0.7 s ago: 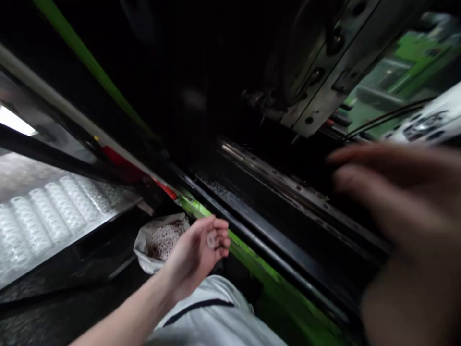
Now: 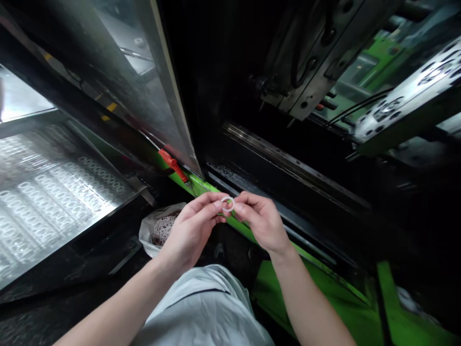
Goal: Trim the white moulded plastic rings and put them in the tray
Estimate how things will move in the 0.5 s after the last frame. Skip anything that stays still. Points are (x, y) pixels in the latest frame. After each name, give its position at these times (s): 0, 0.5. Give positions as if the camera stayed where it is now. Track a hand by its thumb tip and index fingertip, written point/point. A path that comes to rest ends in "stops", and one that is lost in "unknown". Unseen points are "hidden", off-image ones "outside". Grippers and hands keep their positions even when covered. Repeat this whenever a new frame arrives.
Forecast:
thin pale ring insert: (228, 204) (247, 198)
left hand: (225, 199)/(231, 199) (249, 205)/(247, 202)
right hand: (232, 205)/(227, 209) (247, 204)/(248, 190)

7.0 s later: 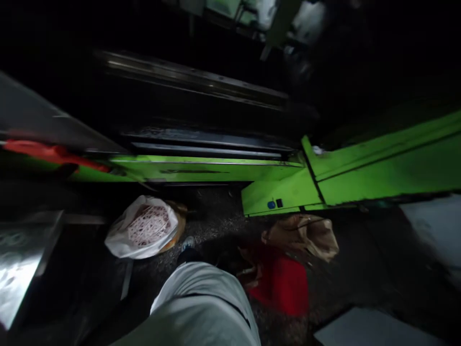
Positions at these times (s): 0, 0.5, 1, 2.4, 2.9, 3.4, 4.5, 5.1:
sliding machine door with window and black handle: (36, 117) (36, 117) hidden (330, 11) outside stops

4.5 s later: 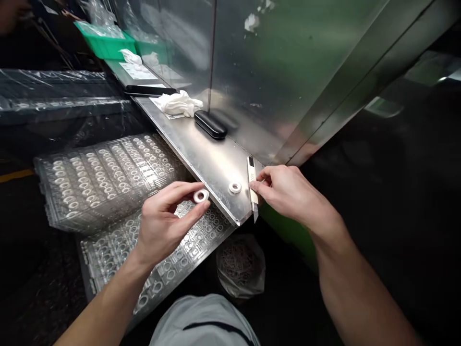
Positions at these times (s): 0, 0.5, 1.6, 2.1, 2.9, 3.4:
cream utility knife: (253, 186) (290, 194) (313, 272) (321, 293) (299, 271) (302, 288)
white moulded plastic ring: (201, 196) (188, 231) (190, 252) (198, 242) (184, 236) (179, 238)
left hand: (210, 204)/(206, 183) (194, 241)/(190, 221) (193, 272)/(192, 245) (198, 263)/(196, 232) (176, 256)/(184, 224) (165, 267)/(179, 231)
right hand: (252, 183)/(257, 189) (281, 206)/(294, 204) (270, 262)/(265, 251) (242, 262)/(238, 251) (255, 244)/(251, 236) (256, 262)/(250, 251)

